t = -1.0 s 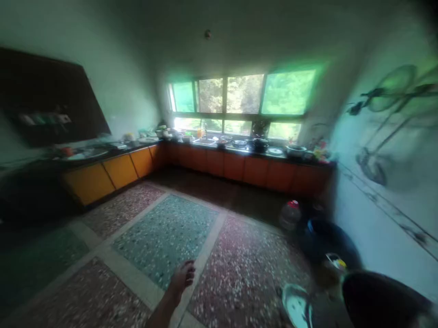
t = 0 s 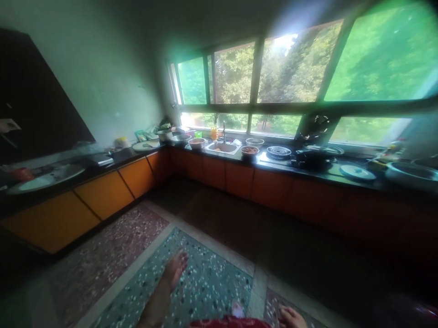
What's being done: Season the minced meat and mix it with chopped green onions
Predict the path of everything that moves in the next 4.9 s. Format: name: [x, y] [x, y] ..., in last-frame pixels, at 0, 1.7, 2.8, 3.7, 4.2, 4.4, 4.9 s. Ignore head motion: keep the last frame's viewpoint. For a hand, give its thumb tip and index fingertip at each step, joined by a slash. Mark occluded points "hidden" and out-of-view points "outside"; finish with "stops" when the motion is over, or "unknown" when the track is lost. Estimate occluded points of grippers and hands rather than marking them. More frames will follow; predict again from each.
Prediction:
steel bowl of minced meat and eggs: [198, 143] [198, 143] [212, 141] [222, 146] stops
left hand: [183, 253]/[184, 249] [189, 141]/[190, 142] [210, 139]/[210, 141] [221, 143]/[221, 146] unknown
right hand: [271, 289]/[274, 292] [204, 142]/[204, 143] [216, 135]/[217, 138] [226, 140]/[226, 142] stops

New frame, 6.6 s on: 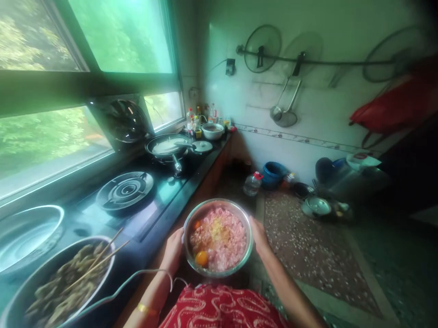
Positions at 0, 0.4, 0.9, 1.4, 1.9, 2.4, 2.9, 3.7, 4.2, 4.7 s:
steel bowl of minced meat and eggs: [218, 238] [225, 183] [213, 160] [206, 158] [206, 157] [205, 150] [205, 143] stops
round metal lid with knob: [202, 146] [202, 146] [202, 146] [202, 146] [198, 140] [211, 123] [212, 128] stops
right hand: [249, 217]/[244, 223] [244, 169]/[243, 175] [221, 144]/[219, 149] [206, 143]/[205, 145] [200, 141]/[197, 141] [210, 122]/[208, 121] [212, 127]/[209, 126] [230, 115]/[230, 116] unknown

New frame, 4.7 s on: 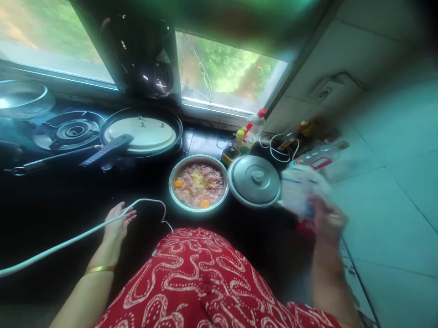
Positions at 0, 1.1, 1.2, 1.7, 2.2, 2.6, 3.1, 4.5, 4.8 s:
white and blue seasoning bag: hidden [231, 175] [233, 173] [242, 184] [217, 192] [214, 192] [235, 196] [222, 164] [214, 169]
left hand: [124, 206]/[126, 203] [90, 228]/[91, 223] [91, 227]/[91, 223] [98, 225]/[100, 220] [99, 224]/[101, 220] [99, 225]/[100, 221] [102, 221]/[102, 218] [93, 230]/[94, 226] [93, 229]/[94, 224]

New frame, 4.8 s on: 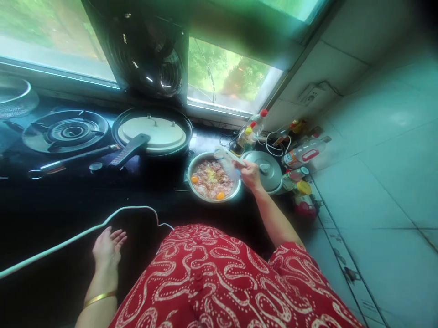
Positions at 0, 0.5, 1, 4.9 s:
white and blue seasoning bag: [229, 163] [237, 168] [254, 187] [317, 180]
soy sauce jug with yellow cap: [240, 142] [240, 142] [240, 142] [258, 128]
left hand: [112, 231]/[112, 227] [114, 229]/[113, 226] [122, 221]/[122, 218] [171, 304]/[163, 307]
right hand: [236, 162]/[234, 167] [245, 168]/[243, 172] [263, 188]/[260, 190] [249, 106]/[246, 109]

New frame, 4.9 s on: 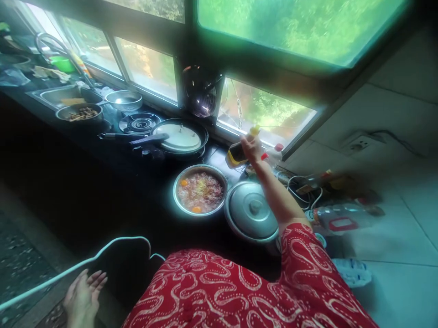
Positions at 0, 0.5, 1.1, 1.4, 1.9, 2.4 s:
soy sauce jug with yellow cap: [241, 151] [231, 222] [226, 245] [224, 233] [241, 230] [237, 229]
left hand: [94, 273]/[89, 270] [101, 231]/[102, 226] [117, 212]/[120, 207] [113, 217]/[117, 213] [111, 223]/[112, 219] [115, 217]/[117, 213]
right hand: [242, 130]/[245, 134] [206, 193]/[212, 198] [200, 212]/[207, 211] [191, 211]/[196, 208] [209, 208]/[213, 206] [205, 203]/[213, 202]

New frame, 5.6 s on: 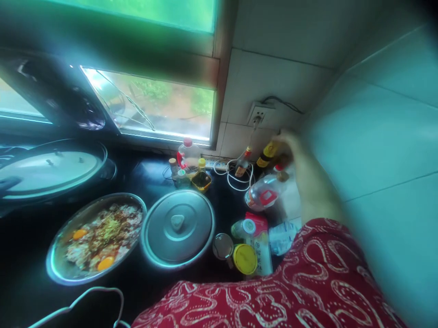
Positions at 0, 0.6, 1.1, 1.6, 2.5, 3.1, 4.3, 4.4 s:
oyster sauce bottle with yellow label: [268, 153] [107, 204] outside outside outside outside outside outside
small yellow bottle cap: hidden [48, 158] hidden [138, 263] [166, 259] [178, 265] [188, 268] [188, 268]
right hand: [271, 138]/[276, 138] [0, 171]/[70, 165] unknown

